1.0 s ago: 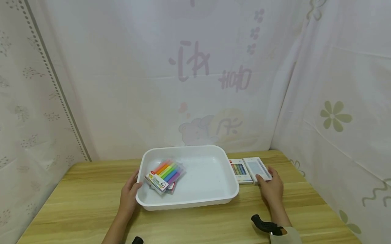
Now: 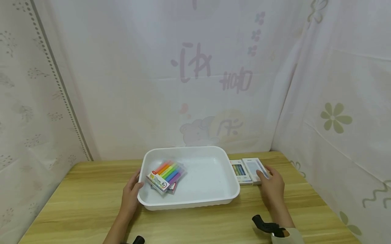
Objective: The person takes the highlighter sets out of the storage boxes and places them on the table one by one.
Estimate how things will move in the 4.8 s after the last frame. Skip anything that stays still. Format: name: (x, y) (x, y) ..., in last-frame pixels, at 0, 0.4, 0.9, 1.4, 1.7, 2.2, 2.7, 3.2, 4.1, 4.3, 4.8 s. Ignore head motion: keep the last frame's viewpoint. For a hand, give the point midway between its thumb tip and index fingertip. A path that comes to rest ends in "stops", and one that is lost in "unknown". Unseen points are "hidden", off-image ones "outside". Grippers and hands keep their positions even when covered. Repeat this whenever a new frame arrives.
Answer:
rainbow highlighter pack: (166, 176) (166, 176) (166, 176) (166, 176) (166, 176) (166, 176) (166, 176) (166, 176) (171, 176) (173, 176) (175, 174)
right hand: (270, 168) (257, 163) (229, 162) (205, 169) (195, 172) (190, 174) (189, 174) (187, 175) (190, 174) (190, 174) (195, 170)

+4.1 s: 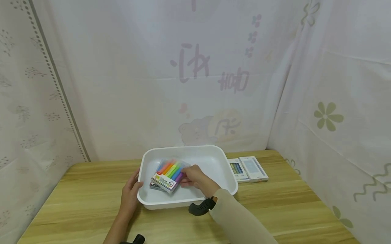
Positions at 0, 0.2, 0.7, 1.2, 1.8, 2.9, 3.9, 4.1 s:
rainbow highlighter pack: (170, 175) (172, 175) (174, 174) (178, 173) (184, 171) (205, 167) (234, 169) (241, 167)
right hand: (189, 173) (189, 173) (194, 169) (197, 166) (202, 165) (221, 158) (250, 160) (257, 158)

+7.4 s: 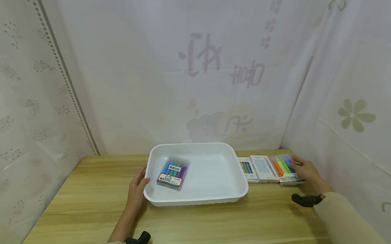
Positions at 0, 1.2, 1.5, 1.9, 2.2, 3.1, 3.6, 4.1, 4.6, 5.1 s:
right hand: (301, 160) (292, 162) (292, 163) (291, 164) (286, 163) (236, 157) (211, 168) (198, 174) (190, 172) (181, 172)

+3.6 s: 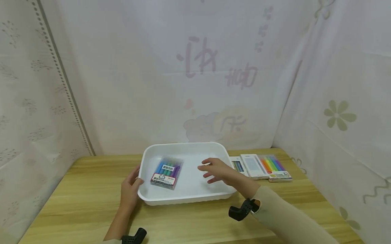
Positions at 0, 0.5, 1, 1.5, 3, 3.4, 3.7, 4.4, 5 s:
blue, green and purple highlighter pack: (167, 173) (167, 173) (167, 173) (163, 173) (159, 174) (160, 176) (163, 177) (181, 173) (214, 166)
right hand: (207, 166) (194, 172) (186, 171) (178, 171) (175, 170) (177, 171) (180, 171) (198, 164) (232, 159)

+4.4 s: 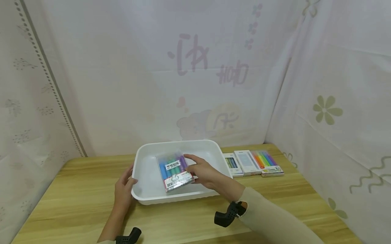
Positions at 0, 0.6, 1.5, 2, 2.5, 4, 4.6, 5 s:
blue, green and purple highlighter pack: (175, 171) (208, 163) (244, 158) (261, 154) (272, 153) (285, 158) stops
right hand: (192, 162) (226, 156) (262, 153) (279, 150) (292, 149) (308, 153) stops

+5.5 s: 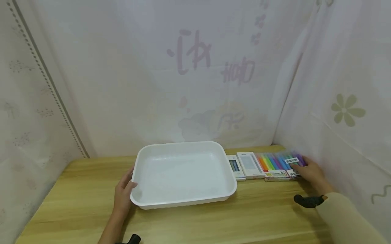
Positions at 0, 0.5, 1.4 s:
right hand: (307, 160) (307, 162) (296, 166)

